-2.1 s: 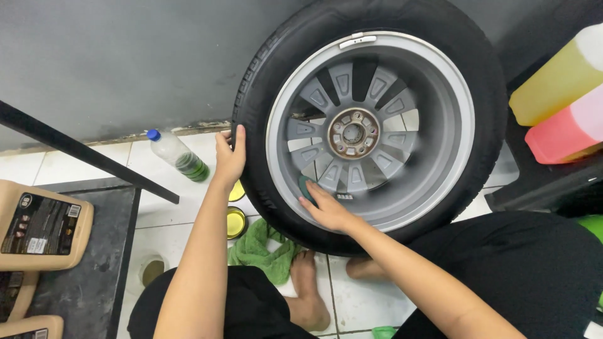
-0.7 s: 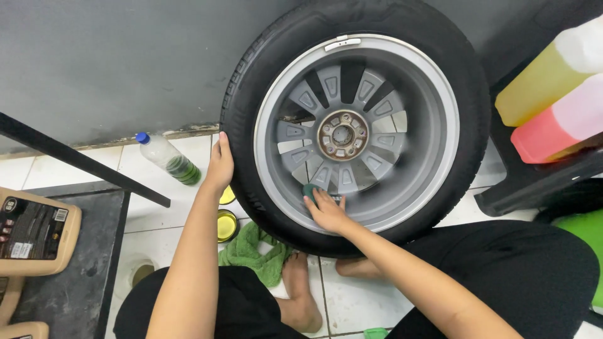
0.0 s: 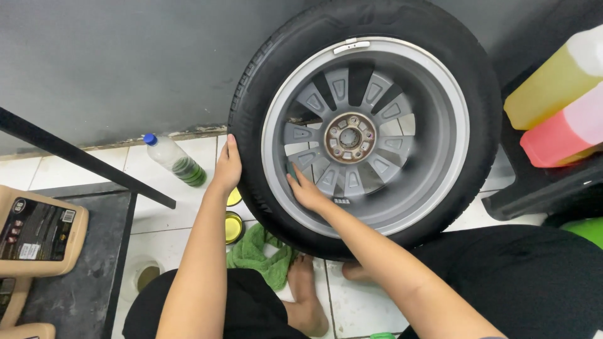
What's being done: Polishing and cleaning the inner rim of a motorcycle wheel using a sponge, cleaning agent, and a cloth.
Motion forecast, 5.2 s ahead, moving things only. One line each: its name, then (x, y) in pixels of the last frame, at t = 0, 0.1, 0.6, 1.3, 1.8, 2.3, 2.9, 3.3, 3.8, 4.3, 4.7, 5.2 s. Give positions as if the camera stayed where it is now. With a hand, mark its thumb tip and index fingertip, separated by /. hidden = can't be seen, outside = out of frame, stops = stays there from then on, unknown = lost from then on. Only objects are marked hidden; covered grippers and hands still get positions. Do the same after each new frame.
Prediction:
round dark green sponge pad: (291, 172) (297, 182) (371, 198) (347, 208) (330, 200) (280, 248) (260, 254) (249, 244) (250, 240) (258, 238) (266, 254) (276, 260)
small spray bottle with black trigger: hidden hidden hidden hidden hidden (220, 247) (220, 247) (215, 255) (212, 247) (219, 237) (237, 231) (260, 239)
left hand: (232, 131)/(231, 140) (234, 131)/(232, 140) (233, 131)/(233, 142) (203, 112)/(189, 108) (122, 250)/(122, 244) (177, 279)/(168, 275) (222, 264)/(209, 259) (234, 259)/(214, 250) (231, 244)/(224, 238) (235, 238)/(231, 232) (254, 237)/(247, 226) (242, 241)/(251, 228)
right hand: (287, 171)/(293, 164) (295, 187)/(294, 174) (367, 212)/(360, 200) (352, 215)/(343, 203) (341, 213)/(328, 193) (286, 242)/(274, 236) (264, 251)/(256, 247) (253, 241)/(252, 232) (256, 239)/(252, 224) (262, 241)/(258, 219) (257, 250)/(259, 229) (265, 255)/(268, 241)

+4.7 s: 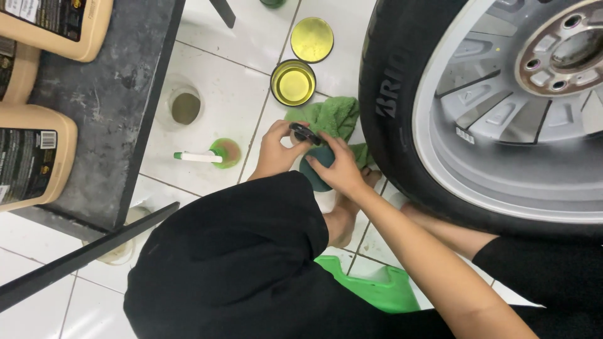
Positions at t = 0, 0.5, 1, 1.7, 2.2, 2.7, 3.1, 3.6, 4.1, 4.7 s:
round dark green sponge pad: (318, 168) (334, 187) (437, 237) (571, 163) (500, 157) (511, 155) (479, 173) (508, 200) outside (570, 54)
small spray bottle with black trigger: (301, 136) (339, 165) (444, 231) (465, 261) (418, 233) (419, 240) (415, 249) stops
left hand: (311, 144)/(306, 126) (305, 153)/(317, 135) (390, 238)/(379, 149) (430, 253)/(441, 226) (395, 235)/(410, 214) (412, 216)/(378, 181) (354, 204)/(362, 195) (425, 243)/(432, 209) (442, 79)/outside (415, 96)/outside
right hand: (309, 160)/(317, 133) (322, 174)/(332, 159) (421, 225)/(433, 213) (575, 146)/(590, 137) (495, 175)/(482, 156) (500, 180)/(483, 159) (481, 190)/(460, 171) (534, 205)/(498, 190) outside (572, 82)/(546, 62)

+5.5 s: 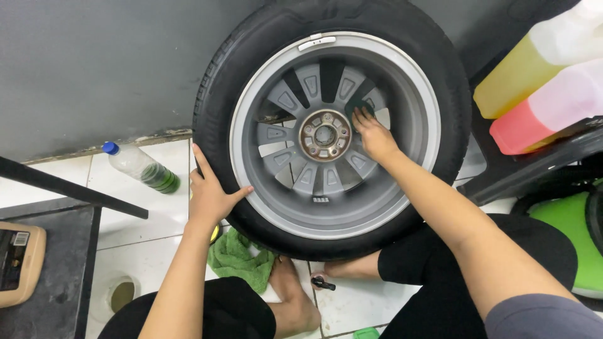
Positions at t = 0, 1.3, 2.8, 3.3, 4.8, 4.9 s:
round dark green sponge pad: (359, 111) (354, 191) (336, 192) (358, 160) (371, 132) (374, 150)
left hand: (251, 188)/(191, 149) (240, 185)/(190, 151) (239, 194)/(196, 155) (239, 194)/(196, 155) (232, 203)/(189, 165) (239, 203)/(194, 164)
right hand: (363, 130)/(350, 115) (361, 204)/(358, 198) (347, 195)/(340, 194) (371, 163)/(365, 162) (376, 146)/(371, 137) (372, 163)/(373, 162)

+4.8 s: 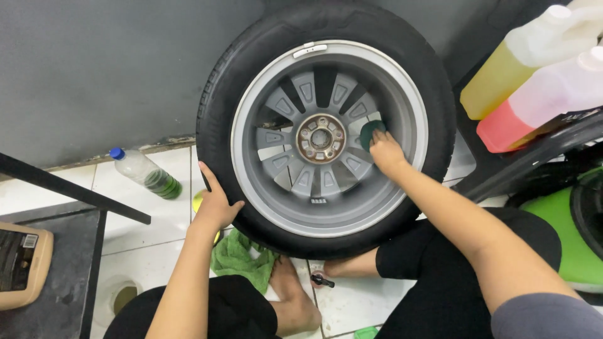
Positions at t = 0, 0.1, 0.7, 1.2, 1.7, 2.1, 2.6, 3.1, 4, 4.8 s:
round dark green sponge pad: (372, 135) (375, 152) (357, 165) (354, 178) (322, 190) (318, 189) (292, 182) (280, 170) (272, 153) (292, 58)
left hand: (239, 203)/(198, 167) (245, 203)/(203, 165) (244, 202)/(202, 168) (243, 202)/(203, 169) (246, 204)/(203, 166) (241, 203)/(202, 165) (245, 207)/(204, 169) (257, 203)/(204, 172) (259, 201)/(204, 171) (252, 190)/(200, 170)
right hand: (377, 149)/(372, 140) (374, 165)/(374, 164) (363, 173)/(359, 172) (356, 184)/(354, 177) (332, 195)/(324, 190) (325, 191)/(316, 186) (301, 181)/(294, 174) (283, 175)/(275, 173) (278, 164)/(267, 157) (288, 85)/(281, 61)

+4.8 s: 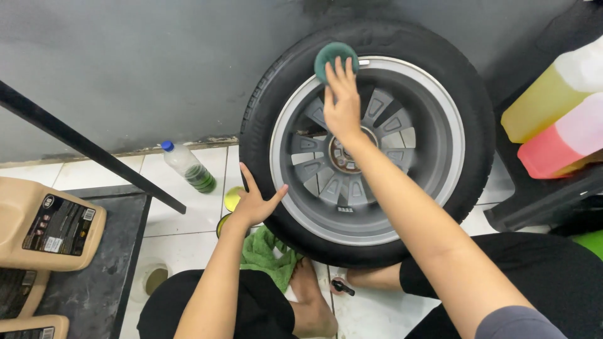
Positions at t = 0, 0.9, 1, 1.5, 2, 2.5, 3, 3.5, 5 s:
round dark green sponge pad: (335, 63) (370, 236) (396, 227) (369, 55) (450, 89) (444, 205) (313, 191) (348, 214) (319, 210)
left hand: (285, 189)/(237, 165) (282, 184)/(243, 166) (283, 185)/(242, 166) (282, 190)/(238, 165) (282, 191)/(242, 165) (282, 205)/(242, 165) (280, 210)/(241, 165) (281, 197)/(237, 163) (274, 192)/(234, 167)
right hand: (328, 90)/(325, 65) (385, 247)/(378, 249) (401, 236)/(406, 237) (382, 81)/(365, 65) (452, 111)/(445, 94) (428, 213)/(424, 212) (319, 197)/(315, 190) (353, 221)/(355, 216) (314, 220)/(313, 204)

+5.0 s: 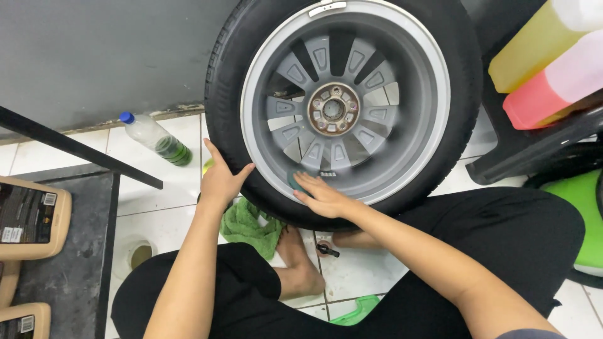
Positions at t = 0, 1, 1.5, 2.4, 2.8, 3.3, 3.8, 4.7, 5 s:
round dark green sponge pad: (300, 180) (362, 172) (359, 177) (348, 177) (332, 180) (288, 172) (271, 149) (389, 149) (360, 172)
left hand: (251, 165)/(205, 140) (253, 175)/(206, 141) (254, 176)/(208, 141) (250, 175)/(205, 141) (251, 165)/(207, 142) (250, 156)/(209, 145) (248, 167)/(210, 148) (263, 198)/(231, 195) (261, 203)/(230, 199)
right hand: (294, 190)/(294, 174) (334, 181)/(348, 176) (331, 188)/(344, 179) (335, 179)/(342, 180) (322, 183)/(329, 181) (279, 174)/(287, 168) (269, 143)/(273, 148) (363, 164)/(385, 149) (340, 175)/(355, 180)

